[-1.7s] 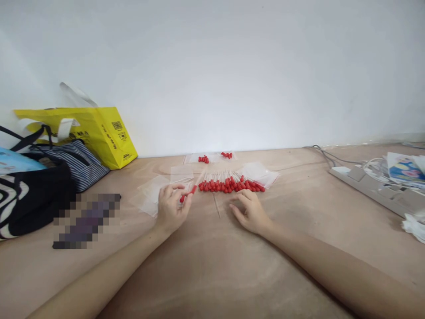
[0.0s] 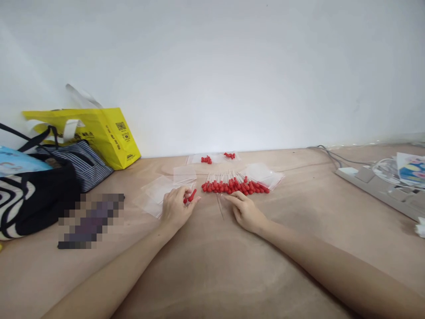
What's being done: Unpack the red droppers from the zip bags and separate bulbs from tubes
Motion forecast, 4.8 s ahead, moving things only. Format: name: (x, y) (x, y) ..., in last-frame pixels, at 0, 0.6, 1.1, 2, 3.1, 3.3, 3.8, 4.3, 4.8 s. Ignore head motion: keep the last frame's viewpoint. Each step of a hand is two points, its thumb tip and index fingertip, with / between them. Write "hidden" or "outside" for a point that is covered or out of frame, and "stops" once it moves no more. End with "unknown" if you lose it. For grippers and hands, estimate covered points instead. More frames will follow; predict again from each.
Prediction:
red dropper bulb: (193, 195) (198, 198) (200, 198) (203, 198) stops
red dropper bulb: hidden hidden (207, 186) (211, 212) (220, 214) (220, 215) (219, 215) (218, 214) (197, 199)
clear dropper tube: (225, 197) (215, 204) hidden hidden hidden hidden hidden hidden hidden
left hand: (197, 198)/(192, 194) (203, 199)/(193, 194) (216, 185)/(209, 187) (205, 213)/(208, 211) (215, 216)/(219, 216) (213, 215)/(219, 217) (212, 216)/(219, 217) (211, 216)/(221, 213) (200, 202)/(200, 196)
right hand: (236, 206)/(223, 199) (220, 206)/(215, 207) (220, 206)/(214, 206) (230, 215)/(224, 201) (226, 215)/(222, 216) (226, 216)/(221, 216) (226, 217)/(222, 217) (227, 217)/(221, 217) (231, 209)/(227, 207)

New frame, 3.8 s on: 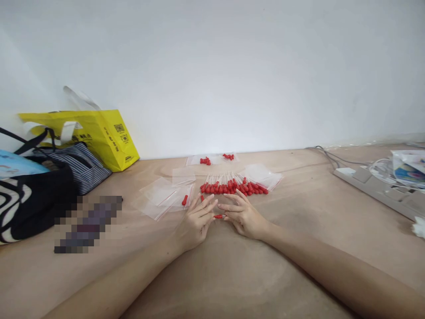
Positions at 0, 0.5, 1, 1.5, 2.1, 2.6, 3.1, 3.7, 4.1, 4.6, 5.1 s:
red dropper bulb: (218, 216) (217, 216) (196, 202) stops
red dropper bulb: hidden hidden hidden hidden hidden (214, 183) (222, 209) (221, 213) (217, 212) (197, 203) (196, 203)
clear dropper tube: (228, 218) (227, 217) (227, 208) (211, 207) (214, 213) (214, 213) (214, 213) (214, 213) (214, 213) (214, 213) hidden
clear dropper tube: hidden hidden hidden hidden hidden hidden (231, 207) (228, 213) (225, 212) (232, 205) (215, 206)
left hand: (211, 217)/(218, 218) (211, 218)/(220, 214) (199, 204)/(199, 198) (201, 199)/(194, 198) (193, 199)/(193, 198) (195, 200)/(194, 200) (220, 215)/(222, 207) (218, 212)/(221, 213) (215, 213)/(219, 213) (197, 205)/(198, 201) (197, 199)/(191, 197)
right hand: (225, 218)/(221, 219) (226, 218)/(220, 219) (230, 211)/(227, 208) (211, 201)/(213, 203) (224, 185)/(216, 182) (218, 182)/(214, 182) (230, 211)/(227, 210) (224, 214)/(229, 216) (230, 211)/(226, 213) (237, 206)/(234, 203) (220, 206)/(216, 204)

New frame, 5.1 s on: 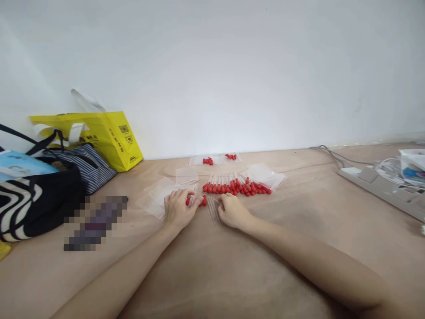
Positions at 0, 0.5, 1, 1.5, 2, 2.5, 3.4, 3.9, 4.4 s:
red dropper bulb: hidden (202, 186) (201, 188) (221, 211) (221, 213) (221, 215) (221, 217) (205, 209) (195, 198)
clear dropper tube: hidden hidden (208, 177) (232, 208) (230, 212) (230, 216) (229, 218) (233, 208) (223, 202)
left hand: (200, 198)/(194, 197) (207, 188)/(202, 189) (199, 191)/(196, 192) (217, 213)/(217, 212) (220, 215)/(224, 208) (219, 215)/(223, 215) (216, 217)/(222, 220) (203, 209)/(209, 209) (199, 199)/(192, 197)
right hand: (222, 206)/(218, 204) (223, 210)/(220, 207) (237, 216)/(232, 215) (235, 210)/(227, 207) (231, 212)/(228, 213) (231, 214)/(225, 215) (231, 216)/(228, 219) (237, 210)/(234, 210) (229, 206)/(221, 203)

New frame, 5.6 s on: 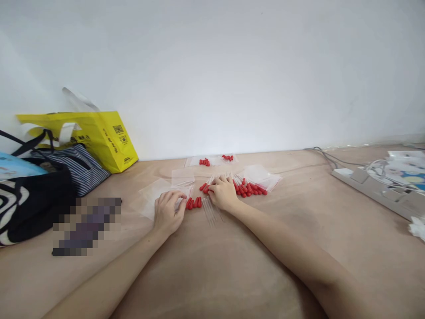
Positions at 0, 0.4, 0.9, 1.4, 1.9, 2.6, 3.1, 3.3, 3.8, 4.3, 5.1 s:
red dropper bulb: (211, 189) (215, 198) (211, 209) (216, 211) (218, 211) (218, 213) (208, 210) (207, 209) (199, 214) (198, 208) hidden
clear dropper tube: hidden (212, 187) (227, 199) (227, 208) (227, 210) (227, 213) (230, 207) (231, 206) (217, 205) (216, 209) (215, 210)
left hand: (184, 200)/(185, 199) (210, 208)/(212, 215) (215, 212)/(215, 210) (215, 213)/(214, 213) (216, 212)/(223, 207) (212, 214)/(218, 215) (208, 211)/(211, 212) (205, 210)/(208, 207) (197, 214)/(200, 213) (201, 209)/(200, 211) (198, 209)/(199, 211)
right hand: (210, 192)/(210, 192) (218, 204)/(215, 204) (232, 214)/(226, 205) (227, 213)/(223, 204) (227, 211)/(221, 208) (228, 212)/(226, 216) (231, 209)/(229, 210) (232, 208)/(228, 202) (222, 206)/(217, 201) (219, 207)/(218, 202) (228, 189)/(229, 189)

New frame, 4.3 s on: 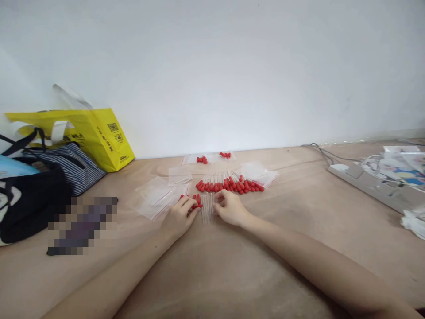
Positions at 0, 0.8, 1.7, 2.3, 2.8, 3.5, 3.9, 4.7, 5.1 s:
red dropper bulb: hidden (225, 184) (213, 212) (213, 211) (213, 213) (185, 211) (189, 209) (191, 210) hidden
red dropper bulb: hidden hidden hidden hidden hidden hidden hidden (231, 181) (224, 191)
clear dropper tube: hidden hidden (224, 212) (222, 211) (222, 214) (220, 200) (216, 202) (220, 206) hidden
left hand: (198, 207)/(197, 209) (195, 207)/(196, 208) (215, 212)/(210, 211) (212, 212)/(216, 208) (206, 212)/(214, 216) (187, 213)/(186, 211) (189, 210)/(188, 210) (191, 211)/(187, 210) (208, 208)/(210, 211)
right hand: (215, 204)/(215, 199) (224, 186)/(225, 186) (227, 212)/(217, 206) (223, 211)/(217, 208) (223, 213)/(221, 214) (227, 207)/(220, 202) (221, 206)/(215, 199) (230, 180)/(233, 182) (227, 194)/(229, 195)

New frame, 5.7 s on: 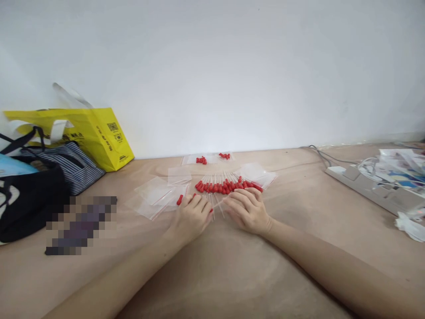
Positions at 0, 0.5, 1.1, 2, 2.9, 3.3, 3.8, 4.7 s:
red dropper bulb: (211, 210) (212, 214) (211, 217) (205, 210) (210, 204) (227, 207) (249, 200) hidden
clear dropper tube: (220, 203) (222, 214) (220, 217) (228, 201) (217, 209) (217, 209) (217, 209) hidden
left hand: (213, 209)/(209, 211) (212, 215)/(211, 216) (203, 217)/(209, 223) (205, 212)/(207, 211) (204, 208)/(208, 207) (207, 211)/(209, 208) (201, 206)/(203, 207) (213, 208)/(216, 203)
right hand: (229, 210)/(223, 204) (223, 214)/(222, 214) (223, 216)/(225, 216) (233, 204)/(228, 201) (220, 208)/(214, 200) (230, 209)/(225, 207) (249, 194)/(249, 191) (227, 204)/(226, 203)

